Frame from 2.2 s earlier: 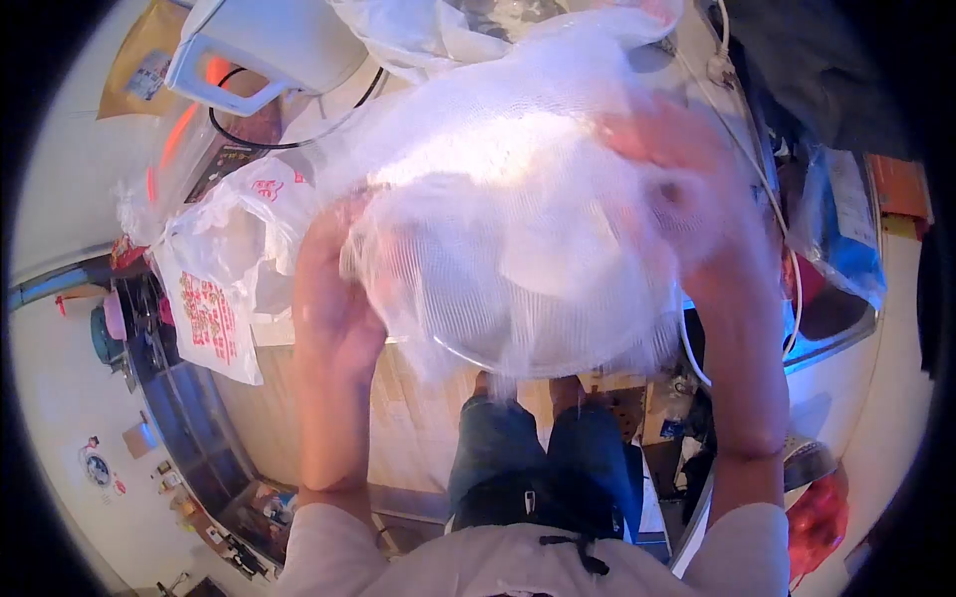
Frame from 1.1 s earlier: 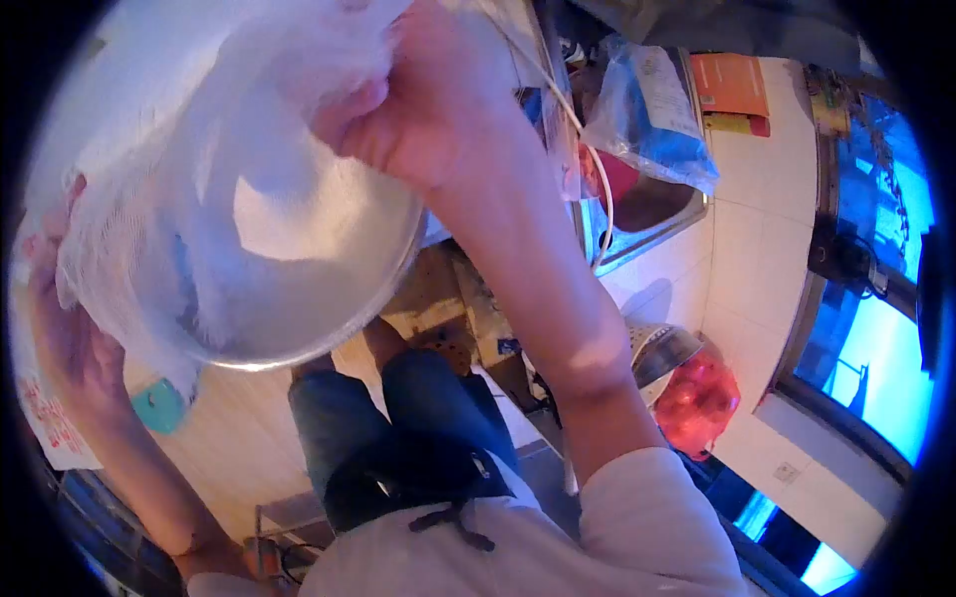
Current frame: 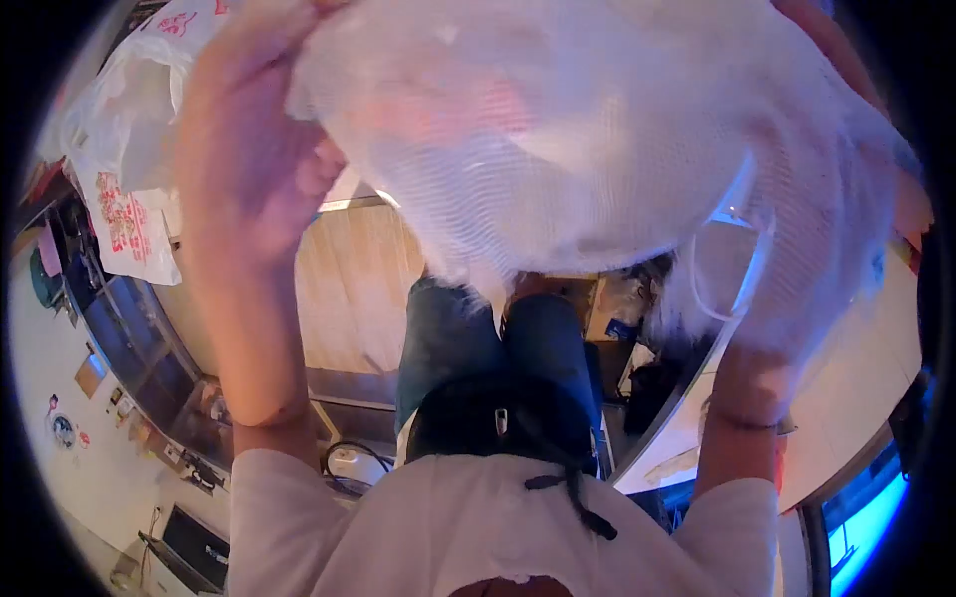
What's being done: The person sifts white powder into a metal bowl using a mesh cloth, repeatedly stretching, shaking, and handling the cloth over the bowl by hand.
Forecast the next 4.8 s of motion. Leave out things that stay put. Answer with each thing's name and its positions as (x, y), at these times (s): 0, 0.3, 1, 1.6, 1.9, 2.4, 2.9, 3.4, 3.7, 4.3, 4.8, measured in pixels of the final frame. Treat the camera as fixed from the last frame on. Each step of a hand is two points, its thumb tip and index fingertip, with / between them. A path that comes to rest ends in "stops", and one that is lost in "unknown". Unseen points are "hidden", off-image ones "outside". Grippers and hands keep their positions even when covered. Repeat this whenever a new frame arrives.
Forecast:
white mesh cloth: (575, 119) (553, 112) (495, 112) (520, 161) (470, 77) (401, 24) outside outside (700, 187) (668, 116) (669, 40)
left hand: (330, 93)/(279, 2) (320, 77)/outside (169, 94)/(202, 27) (259, 131)/(234, 55) (222, 72)/(282, 30) (104, 172)/(197, 45) unknown
right hand: (847, 133)/(813, 118) (898, 272)/(870, 238) (560, 240)/(552, 243) (852, 212)/(793, 163) unknown

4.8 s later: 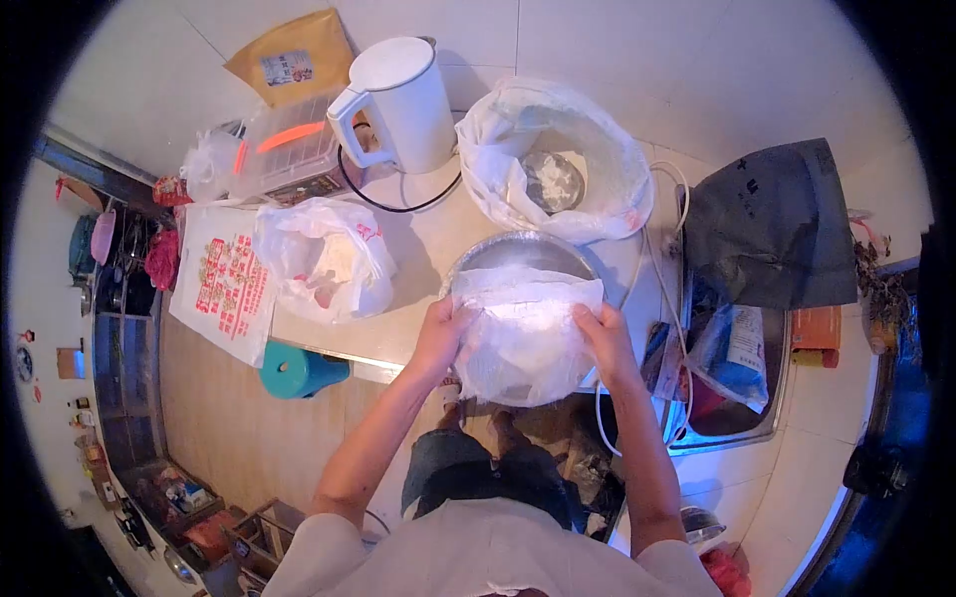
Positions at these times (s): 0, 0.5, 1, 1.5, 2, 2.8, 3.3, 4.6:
white mesh cloth: (526, 324) (521, 317) (523, 321) (507, 326) (497, 325) (514, 322) (536, 328) (525, 329)
left hand: (476, 305)/(482, 306) (476, 307)/(483, 296) (473, 312)/(481, 303) (459, 320)/(468, 329) (455, 317)/(462, 325) (467, 304)/(474, 302) (481, 314)/(497, 308) (604, 485)/(629, 466)
right hand: (578, 308)/(570, 309) (574, 309)/(567, 309) (579, 309)/(574, 303) (566, 326)/(570, 301) (560, 317)/(563, 295) (566, 313)/(560, 310) (586, 313)/(577, 307) (577, 341)/(576, 327)

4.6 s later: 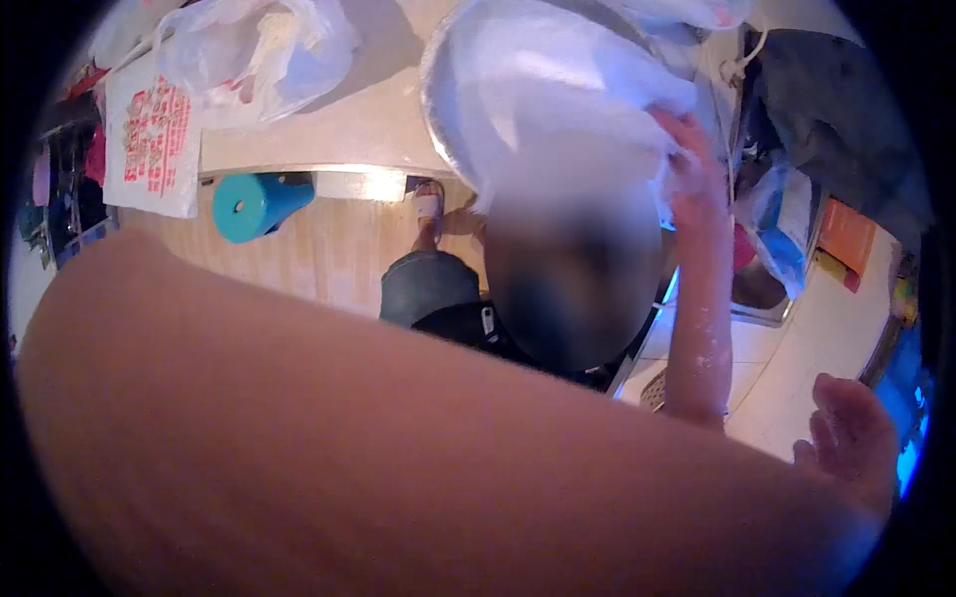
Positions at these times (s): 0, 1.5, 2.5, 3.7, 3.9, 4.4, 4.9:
white mesh cloth: (568, 104) (559, 101) (621, 88) (640, 103) (710, 46) hidden (729, 64)
left hand: (750, 413)/(776, 380) (440, 56)/(437, 49) (555, 50)/(568, 40) (555, 49)/(559, 51) outside unknown
right hand: (654, 136)/(647, 117) (642, 99)/(625, 84) (709, 113)/(696, 92) (746, 138)/(733, 116) (797, 130)/(793, 137) (891, 150)/(890, 170) (828, 106)/(819, 119)

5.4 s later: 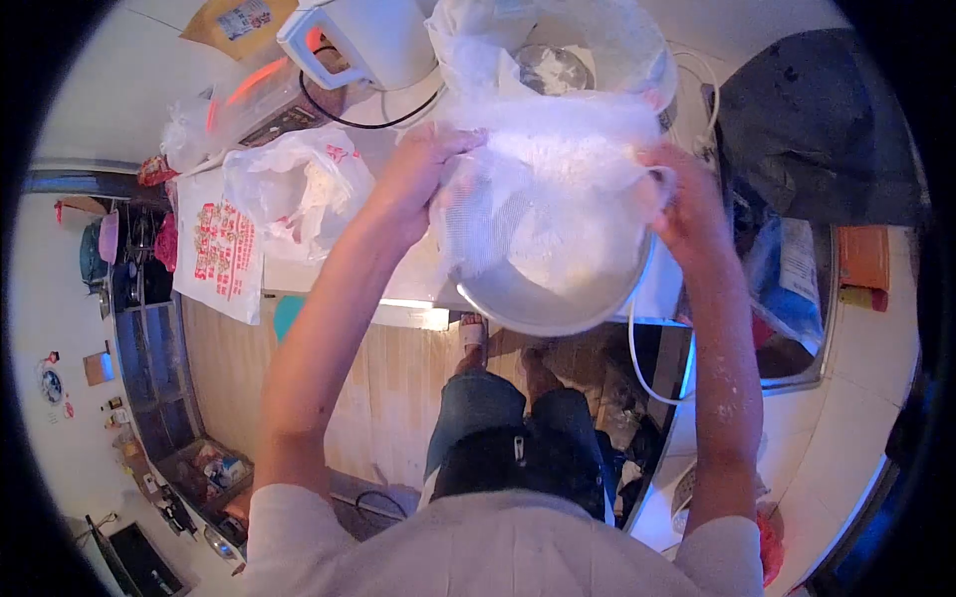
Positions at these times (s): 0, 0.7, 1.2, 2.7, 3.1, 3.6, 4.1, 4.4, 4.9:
white mesh cloth: (550, 172) (559, 113) (512, 213) (295, 107) (490, 183) (520, 212) (532, 239) (524, 246) (528, 236)
small metal scoop bowl: (554, 70) (554, 70) (554, 70) (554, 70) (554, 70) (554, 70) (540, 68) (543, 23) (564, 52)
left hand: (471, 132)/(480, 128) (350, 19)/outside (437, 192)/(454, 193) (216, 242)/(206, 208) (373, 177)/(421, 164) (481, 222)/(486, 206) (485, 233)/(499, 226) (481, 238)/(494, 232) (488, 230)/(496, 221)
right hand: (657, 147)/(648, 152) (768, 127)/(747, 106) (607, 206)/(608, 180) (311, 74)/(327, 68) (601, 170)/(597, 160) (592, 72)/(589, 50) (558, 43)/(567, 51) (554, 23)/(546, 9) (591, 54)/(593, 49)

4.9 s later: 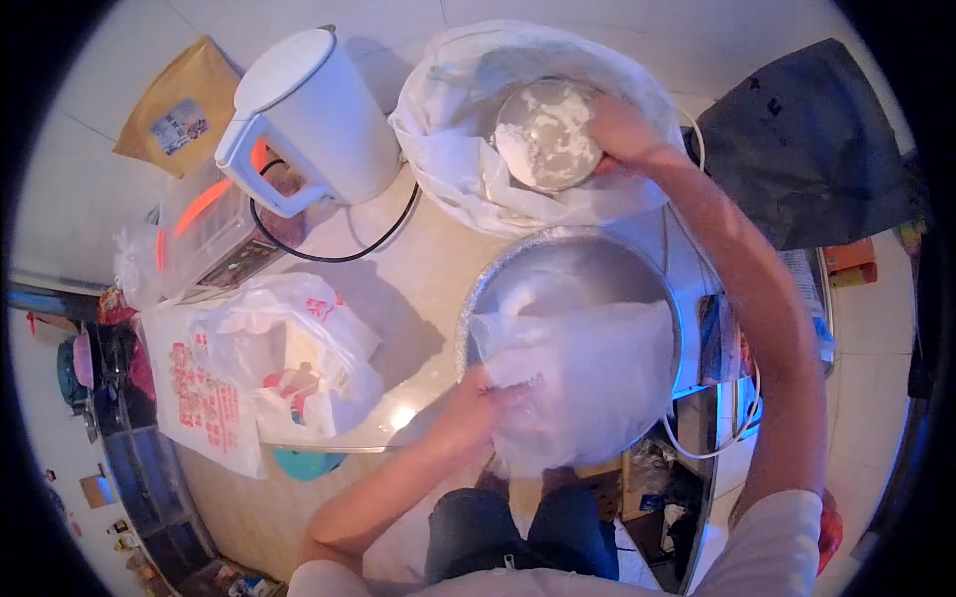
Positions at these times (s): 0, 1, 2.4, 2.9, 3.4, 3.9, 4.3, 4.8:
white mesh cloth: (575, 381) (556, 329) (573, 321) (588, 309) (618, 351) (463, 278) (439, 265) (541, 310)
small metal scoop bowl: (548, 134) (573, 116) (563, 169) (563, 169) hidden hidden hidden hidden
left hand: (532, 386)/(533, 368) (504, 349)/(513, 313) (497, 328)/(505, 302) (494, 308)/(511, 290) (498, 320)/(514, 296) (443, 347)/(413, 287) (400, 350)/(394, 297) (514, 383)/(516, 322)
right hand: (581, 133)/(579, 125) (619, 122)/(616, 112) (651, 304)/(640, 277) (672, 276)/(651, 265) (738, 304)/(719, 294) (678, 452)/(656, 460) (586, 483)/(559, 477) (607, 483)/(588, 470)

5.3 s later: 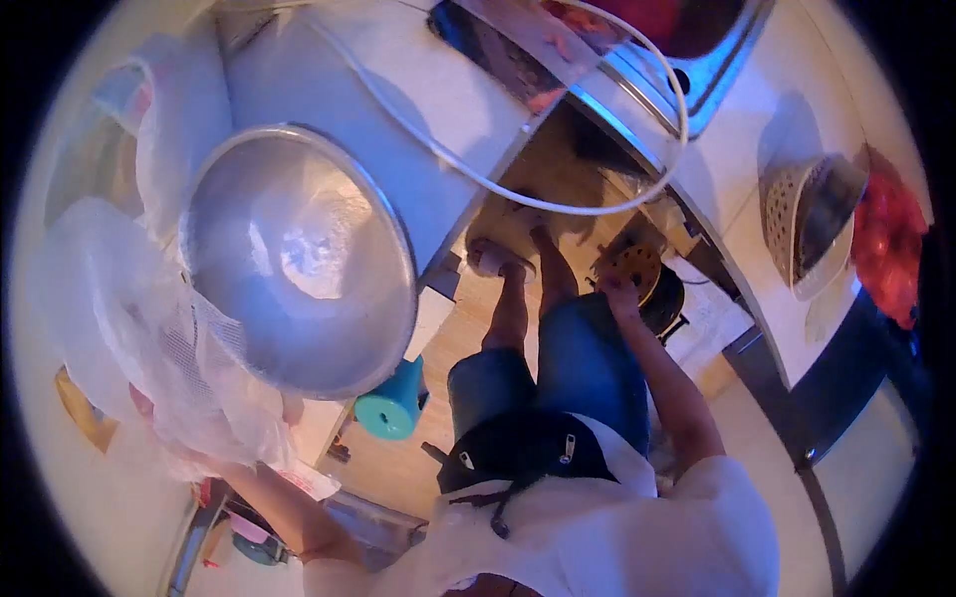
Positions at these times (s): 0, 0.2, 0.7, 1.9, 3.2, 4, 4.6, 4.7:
white mesh cloth: (142, 343) (152, 340) (180, 382) (215, 419) (244, 353) (285, 341) (263, 336) (264, 335)
left hand: (185, 384)/(144, 376) (186, 381)/(148, 373) (200, 388)/(155, 374) (192, 460)/(195, 417) (210, 393)/(207, 371) (216, 409)/(224, 384) (210, 427)/(231, 419) (213, 426)/(235, 411)
right hand: (602, 284)/(605, 281) (616, 272)/(618, 268) (633, 336)/(624, 343) (659, 362)/(652, 367) (211, 286)/(230, 233) (239, 232)/(254, 177) (250, 233)/(265, 184) (252, 234)/(267, 185)

